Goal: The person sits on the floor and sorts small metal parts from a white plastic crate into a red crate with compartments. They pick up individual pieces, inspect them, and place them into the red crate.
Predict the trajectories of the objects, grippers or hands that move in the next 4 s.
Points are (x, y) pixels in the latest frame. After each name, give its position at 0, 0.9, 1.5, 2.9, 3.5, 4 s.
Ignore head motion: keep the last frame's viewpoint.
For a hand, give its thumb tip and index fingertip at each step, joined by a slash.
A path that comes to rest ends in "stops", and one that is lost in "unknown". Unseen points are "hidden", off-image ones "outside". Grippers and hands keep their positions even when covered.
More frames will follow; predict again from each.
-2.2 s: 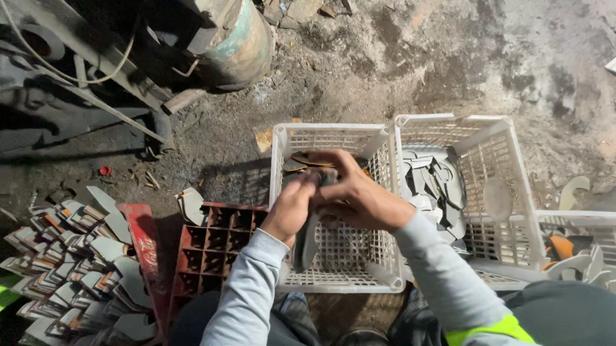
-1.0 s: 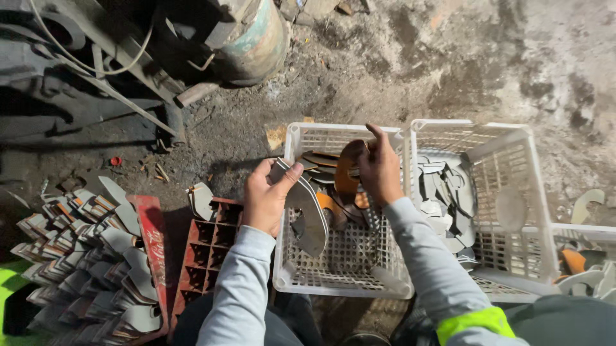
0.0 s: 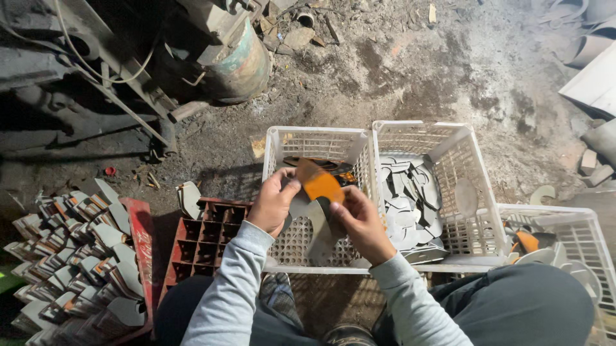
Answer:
orange and gray curved metal plates: (321, 185) (329, 185) (322, 198) hidden hidden hidden
left hand: (299, 181)/(305, 176) (307, 179)/(312, 175) (298, 176)/(314, 182) (308, 173)/(304, 180) (299, 180)/(303, 174) (289, 172)/(304, 161)
right hand: (333, 204)/(333, 196) (336, 206)/(330, 197) (333, 209)/(336, 188) (325, 215)/(332, 201) (321, 224)/(321, 198) (327, 251)/(329, 222)

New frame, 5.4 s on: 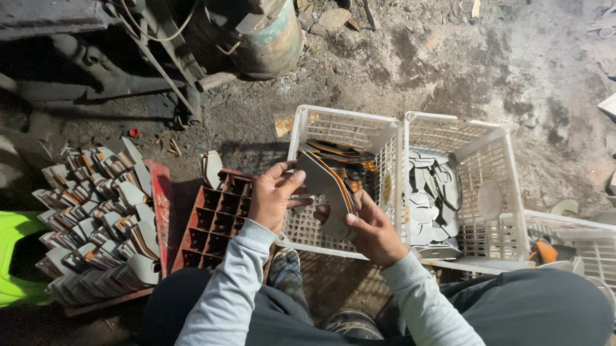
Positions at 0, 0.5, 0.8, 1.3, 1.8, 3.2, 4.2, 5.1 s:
stack of curved metal plates: (329, 192) (331, 197) (289, 199) (312, 199) (321, 203) (306, 192) (216, 162) (221, 157)
orange and gray curved metal plates: hidden hidden (348, 189) (353, 183) (364, 173) hidden hidden hidden
left hand: (300, 174)/(302, 164) (306, 179)/(308, 173) (277, 176)/(289, 174) (291, 170)/(298, 173) (306, 179)/(304, 171) (305, 177)/(299, 156) (219, 168)/(210, 148) (232, 159)/(219, 136)
right hand: (350, 220)/(350, 203) (354, 207)/(348, 200) (366, 201)/(364, 191) (368, 198)/(373, 184) (375, 198)/(375, 194) (308, 231)/(308, 193) (285, 234)/(289, 211) (285, 232)/(290, 212)

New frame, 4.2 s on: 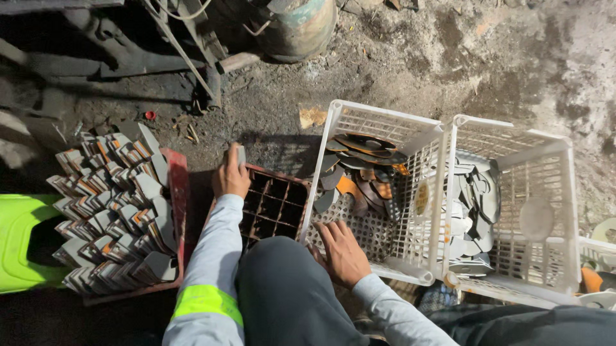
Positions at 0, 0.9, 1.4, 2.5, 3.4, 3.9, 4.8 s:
stack of curved metal plates: (240, 158) (246, 152) (241, 167) (233, 165) (226, 172) stops
left hand: (243, 164)/(235, 143) (257, 155)/(243, 129) (250, 155)/(247, 159) (251, 179)/(213, 154) (235, 167)/(226, 156) (323, 131)/(316, 105) (356, 174)/(347, 156)
right hand: (313, 247)/(318, 222) (313, 245)/(318, 223) (322, 253)/(323, 225) (335, 240)/(334, 227) (348, 250)/(346, 241) (462, 183)/(455, 174) (347, 154)/(346, 155)

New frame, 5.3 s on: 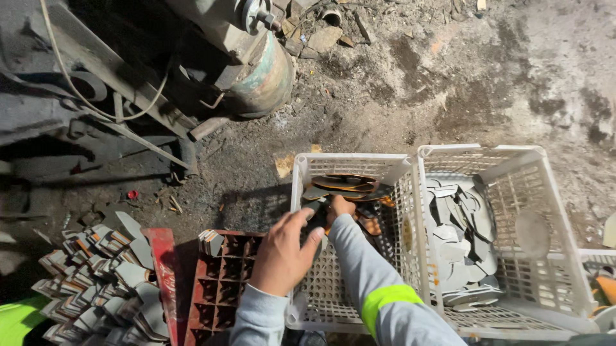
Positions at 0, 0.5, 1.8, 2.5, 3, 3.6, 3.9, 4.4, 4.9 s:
stack of curved metal plates: hidden (370, 245) (405, 270) (366, 252) (282, 260) (215, 247) (294, 245) (344, 257) (354, 266)
dark orange-edged metal plates: hidden hidden hidden hidden hidden (335, 239) (354, 206) (347, 241) (401, 233)
left hand: (321, 229)/(308, 209) (320, 244)/(308, 222) (359, 242)/(373, 243) (343, 231)/(341, 205) (258, 234)/(262, 204) (185, 228)/(180, 205) (276, 222)/(280, 204) (322, 224)/(318, 218) (323, 234)/(322, 232)
right hand: (334, 192)/(336, 194) (371, 241)/(375, 230) (447, 285)/(447, 254) (397, 295)/(382, 253) (326, 232)/(316, 221) (344, 251)/(338, 242) (372, 237)/(366, 222) (362, 280)/(355, 257) (418, 255)/(407, 251)

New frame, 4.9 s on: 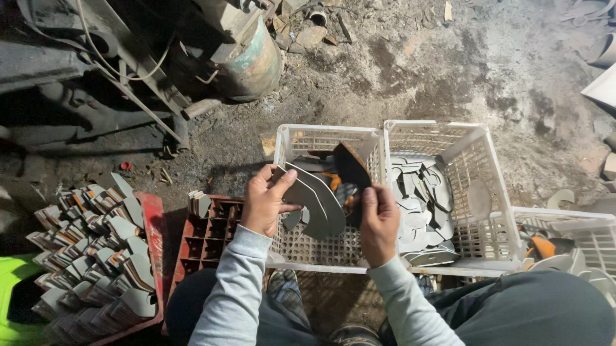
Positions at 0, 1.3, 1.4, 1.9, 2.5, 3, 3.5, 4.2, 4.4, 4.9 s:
stack of curved metal plates: (316, 200) (308, 199) (303, 198) (307, 205) (231, 189) (198, 202) (200, 197) hidden hidden hidden
left hand: (291, 173)/(291, 174) (298, 178)/(296, 162) (290, 175)/(291, 164) (295, 178)/(298, 168) (226, 178)/(216, 154) (198, 207)/(194, 188) (206, 203)/(198, 189) (211, 202)/(199, 177) (213, 201)/(201, 182) (265, 145)/(255, 127)
right hand: (366, 192)/(359, 191) (321, 221)/(313, 195) (320, 224)/(312, 196) (317, 247)/(312, 204) (254, 235)/(238, 193) (262, 240)/(257, 217) (261, 239)/(257, 221) (260, 239)/(255, 223) (261, 244)/(255, 226) (321, 203)/(337, 208)

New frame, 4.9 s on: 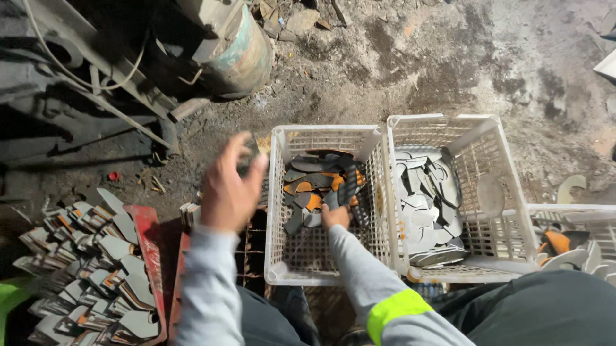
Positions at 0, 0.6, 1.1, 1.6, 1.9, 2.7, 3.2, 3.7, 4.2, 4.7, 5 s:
stack of curved metal plates: (330, 201) (331, 203) (314, 215) (308, 223) (317, 202) (235, 199) (250, 202) (326, 215) (330, 201) (328, 207) (345, 213)
left hand: (259, 159)/(247, 139) (291, 191)/(282, 178) (292, 183)/(265, 165) (286, 175)/(298, 171) (291, 176)/(307, 170) (209, 174)/(208, 174) (221, 173)/(216, 176) (308, 178)/(306, 180) (313, 188)/(311, 175) (309, 183)/(316, 173) (341, 202)/(335, 176)
right hand: (323, 204)/(340, 208) (321, 206)/(343, 208) (323, 234)/(318, 224) (397, 199)/(388, 198) (328, 241)/(323, 212) (288, 218)/(308, 215) (308, 214)/(313, 201) (348, 228)/(344, 208) (350, 229)/(344, 201) (346, 236)/(339, 209) (360, 253)/(354, 218)

